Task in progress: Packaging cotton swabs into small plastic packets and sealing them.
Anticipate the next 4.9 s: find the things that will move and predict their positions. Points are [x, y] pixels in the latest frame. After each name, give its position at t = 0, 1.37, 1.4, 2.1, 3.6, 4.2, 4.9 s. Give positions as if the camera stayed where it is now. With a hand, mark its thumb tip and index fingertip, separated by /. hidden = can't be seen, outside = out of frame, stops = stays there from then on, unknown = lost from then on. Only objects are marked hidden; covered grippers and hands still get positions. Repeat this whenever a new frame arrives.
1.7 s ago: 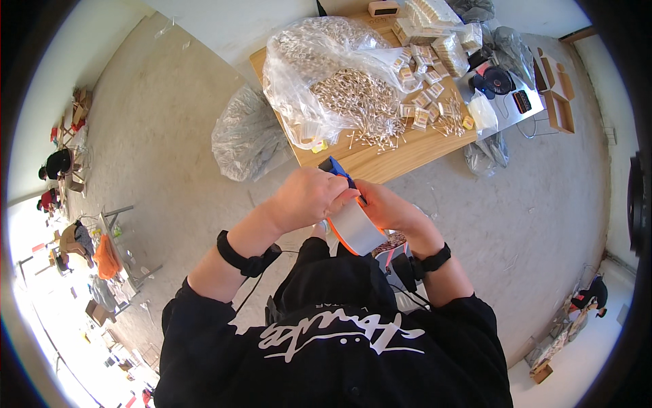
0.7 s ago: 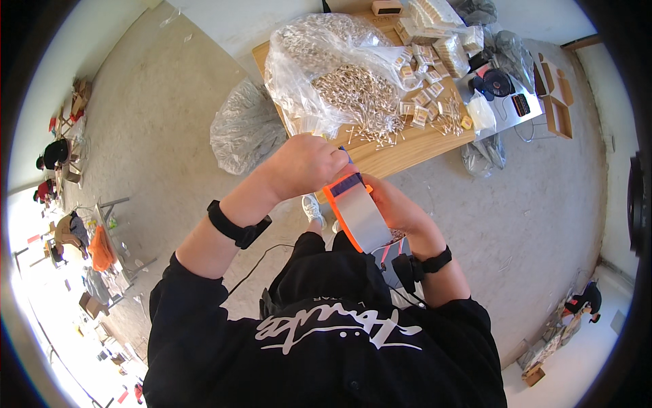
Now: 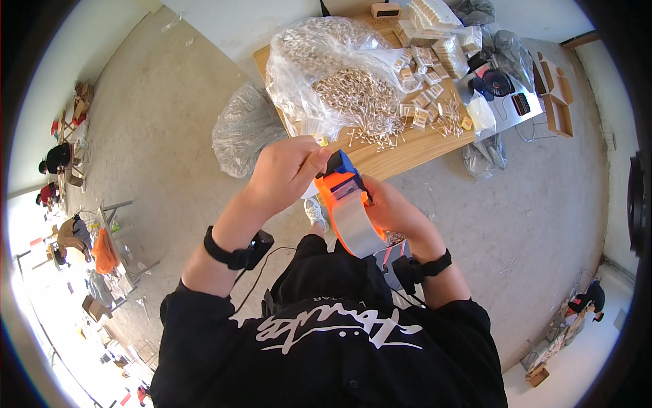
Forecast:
orange and blue tape dispenser: [349, 204] [360, 196] [360, 197] [357, 202] [363, 206] stops
left hand: [327, 151]/[315, 169] [355, 206]/[351, 195] [355, 206]/[351, 196] [339, 179]/[337, 174] [336, 167]/[332, 164] [343, 162]/[336, 156] [334, 153]/[336, 153]
right hand: [353, 205]/[349, 193] [366, 197]/[371, 183] [366, 196]/[371, 183] [355, 206]/[351, 184] [371, 210]/[361, 192] [377, 211]/[377, 193] [382, 209]/[377, 194]

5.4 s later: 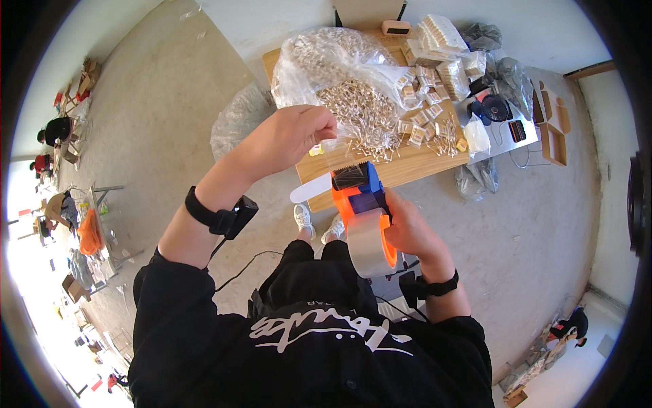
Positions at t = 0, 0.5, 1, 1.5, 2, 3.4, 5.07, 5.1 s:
orange and blue tape dispenser: [365, 216] [368, 227] [380, 212] [385, 215] [372, 210] [359, 201] [340, 149] [336, 147]
piece of clear tape: [341, 150] [323, 149] [310, 135] [300, 168] [317, 172] [320, 160] [313, 139] [309, 138]
left hand: [328, 136]/[325, 130] [309, 108]/[307, 113] [294, 113]/[303, 126] [272, 152]/[278, 153] [302, 163]/[294, 160] [300, 150]/[295, 148] [325, 172]/[328, 162] [322, 171]/[325, 161]
right hand: [379, 222]/[378, 206] [378, 232]/[365, 203] [397, 231]/[375, 194] [405, 215]/[388, 187] [383, 221]/[378, 197] [367, 214]/[379, 194] [344, 155]/[355, 157] [342, 153]/[353, 156]

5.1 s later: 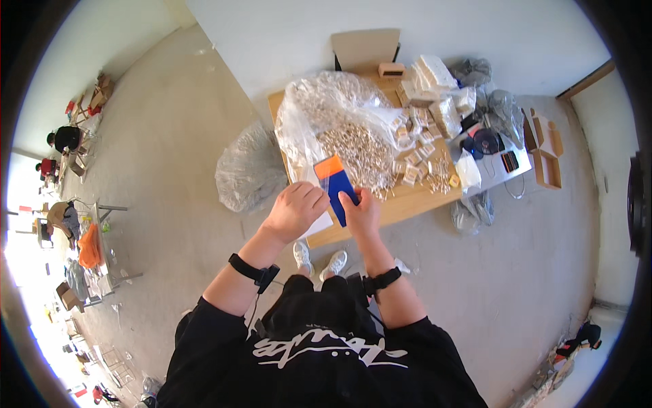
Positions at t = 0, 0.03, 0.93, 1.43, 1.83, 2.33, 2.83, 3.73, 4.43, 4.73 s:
orange and blue tape dispenser: [336, 188] [333, 186] [379, 204] [341, 179] [336, 171] [356, 211] [366, 226] [363, 213] stops
piece of clear tape: [311, 178] [307, 177] [199, 77] [209, 54] [198, 52] hidden hidden hidden hidden hidden
left hand: [320, 208]/[323, 199] [318, 207]/[321, 198] [211, 74]/[197, 80] [219, 50]/[202, 57] [211, 50]/[178, 57] [237, 161]/[235, 164] [295, 247]/[282, 249] [301, 239]/[298, 238] [294, 245]/[280, 232] [302, 244]/[299, 227]
right hand: [340, 193]/[350, 196] [337, 192]/[348, 195] [384, 213]/[389, 211] [349, 191]/[355, 192] [343, 184]/[349, 185] [363, 225]/[368, 222] [366, 241]/[375, 234] [336, 239]/[334, 225] [329, 239]/[327, 224] [329, 239]/[327, 224]

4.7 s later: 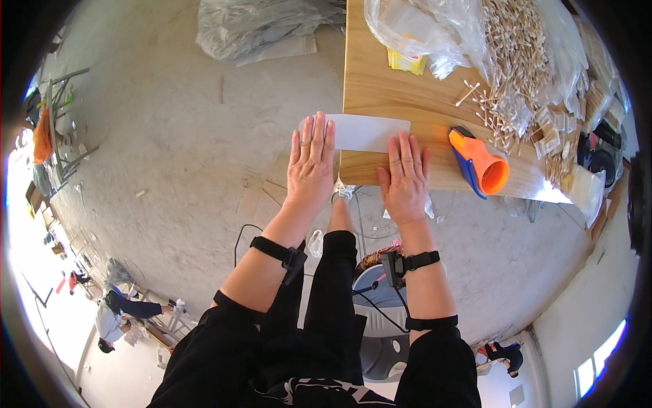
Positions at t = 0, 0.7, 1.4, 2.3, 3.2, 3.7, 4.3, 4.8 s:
left hand: [321, 156]/[329, 121] [329, 150]/[331, 118] [331, 152]/[335, 119] [333, 152]/[337, 119] [337, 151]/[342, 118] [338, 151]/[343, 118] [336, 151]/[338, 117] [369, 171]/[366, 133]

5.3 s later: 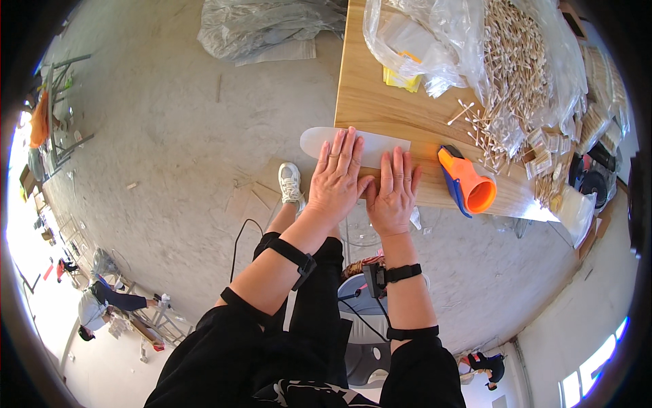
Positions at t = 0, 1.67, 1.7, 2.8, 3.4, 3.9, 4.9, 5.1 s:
orange and blue tape dispenser: [467, 182] [468, 181] [467, 181] [380, 252] [367, 259] [358, 258] [363, 274] [366, 277]
left hand: [367, 180]/[359, 138] [371, 174]/[365, 130] [370, 174]/[365, 130] [361, 224]/[362, 219] [353, 226]/[353, 224] [349, 219]/[347, 219] [350, 150]/[342, 147] [363, 150]/[353, 145]
right hand: [371, 179]/[387, 153] [447, 194]/[477, 187] [447, 193]/[477, 186] [377, 275]/[394, 262] [367, 282]/[385, 268] [358, 281]/[371, 271] [365, 293]/[368, 286] [368, 296]/[371, 289]

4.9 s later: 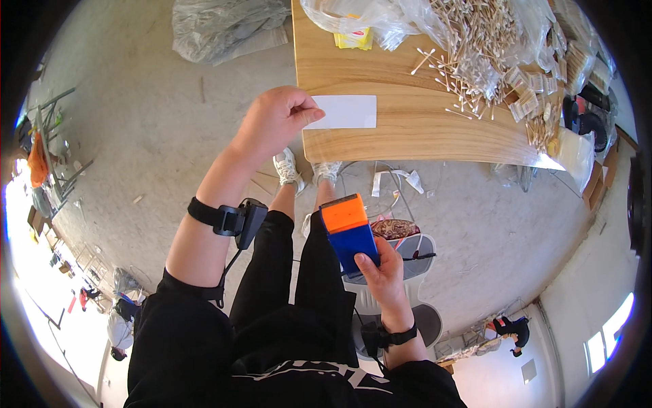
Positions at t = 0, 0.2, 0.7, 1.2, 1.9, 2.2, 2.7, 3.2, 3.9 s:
orange and blue tape dispenser: [349, 234] [353, 236] [359, 231] [356, 228] [444, 195] [457, 128] [453, 123] stops
piece of clear tape: [326, 158] [333, 157] [341, 151] [336, 140] [401, 253] [379, 225] [356, 217] [327, 182] [313, 152]
left hand: [315, 115]/[308, 114] [325, 112]/[316, 110] [336, 108]/[328, 109] [325, 91]/[319, 91] [392, 276]/[394, 282] [378, 248]/[382, 251] [352, 228]/[349, 223] [310, 168]/[300, 160] [279, 134]/[277, 138]
right hand: [356, 254]/[360, 248] [358, 256]/[364, 250] [362, 251]/[367, 245] [361, 246]/[365, 244] [449, 204]/[437, 202] [441, 140]/[457, 147] [384, 191]/[394, 145] [341, 199]/[348, 196] [346, 163]/[350, 162]

